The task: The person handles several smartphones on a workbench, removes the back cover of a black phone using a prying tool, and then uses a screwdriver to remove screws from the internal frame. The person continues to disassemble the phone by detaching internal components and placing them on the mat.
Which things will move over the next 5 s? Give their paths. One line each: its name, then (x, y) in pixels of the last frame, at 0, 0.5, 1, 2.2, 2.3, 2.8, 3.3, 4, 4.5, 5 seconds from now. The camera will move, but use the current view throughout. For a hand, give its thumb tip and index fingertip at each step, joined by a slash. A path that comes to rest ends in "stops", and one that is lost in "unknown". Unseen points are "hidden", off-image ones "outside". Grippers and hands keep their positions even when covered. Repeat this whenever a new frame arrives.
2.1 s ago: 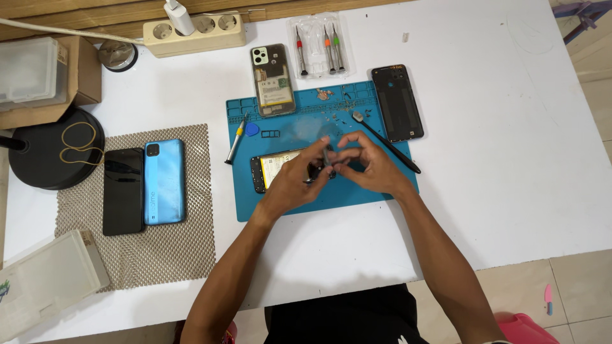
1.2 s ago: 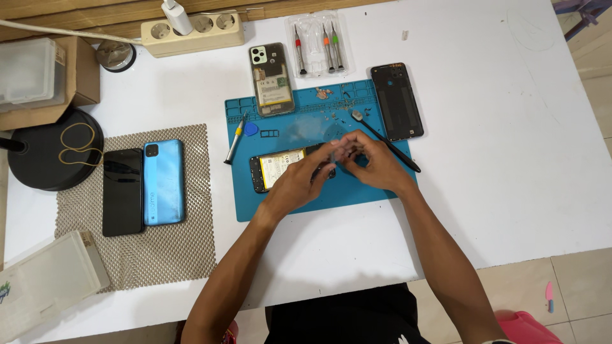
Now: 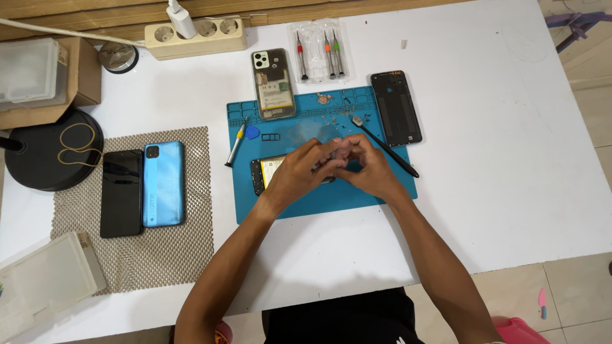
silver precision screwdriver with blue band: (337, 154) (336, 155) (331, 149) (330, 155) (335, 154) (327, 151) (331, 151) (333, 152) (329, 152) (321, 144)
left hand: (343, 168)/(342, 139) (339, 169)/(342, 142) (336, 167)/(333, 127) (336, 169)/(334, 136) (335, 168)/(336, 140) (331, 160)/(330, 135) (335, 162)/(336, 137) (334, 164)/(337, 140) (335, 166)/(335, 137) (328, 156)/(321, 125)
right hand: (332, 172)/(340, 148) (337, 172)/(341, 147) (344, 164)/(345, 147) (333, 175)/(335, 150) (328, 175)/(336, 143) (335, 168)/(341, 137) (337, 164)/(341, 143) (333, 168)/(342, 138) (334, 169)/(340, 137) (342, 154)/(346, 132)

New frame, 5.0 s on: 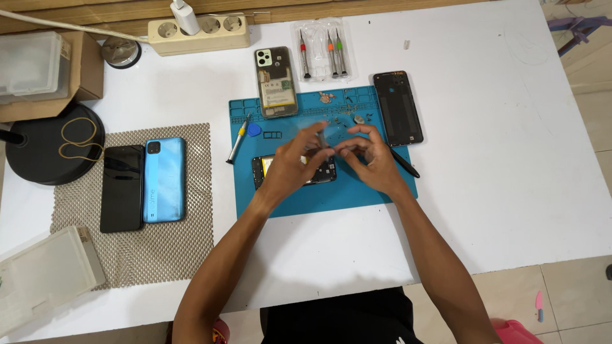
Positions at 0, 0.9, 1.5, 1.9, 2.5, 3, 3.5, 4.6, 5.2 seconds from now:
silver precision screwdriver with blue band: (323, 142) (319, 140) (336, 153) (334, 152) (334, 148) (331, 150) (286, 138) (287, 145) (284, 144)
left hand: (330, 155)/(324, 123) (327, 153)/(319, 120) (336, 166)/(340, 139) (333, 164)/(336, 135) (336, 163)/(335, 139) (334, 163)/(336, 135) (297, 143)/(276, 114) (297, 148)/(278, 128) (294, 146)/(273, 125)
right hand: (343, 153)/(348, 131) (337, 167)/(336, 148) (337, 168)/(335, 144) (337, 168)/(336, 150) (326, 166)/(335, 138) (333, 165)/(339, 140) (329, 168)/(331, 144) (306, 175)/(322, 144) (312, 171)/(322, 143)

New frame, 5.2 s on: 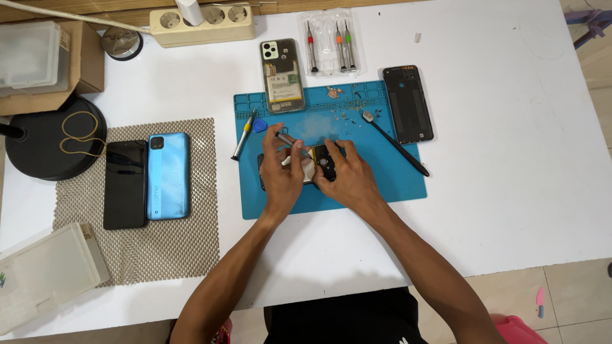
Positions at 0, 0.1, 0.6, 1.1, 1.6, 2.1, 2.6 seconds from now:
black inner motherboard cover: (326, 163) (326, 162) (326, 162) (326, 161) (327, 160) (332, 158) (337, 157)

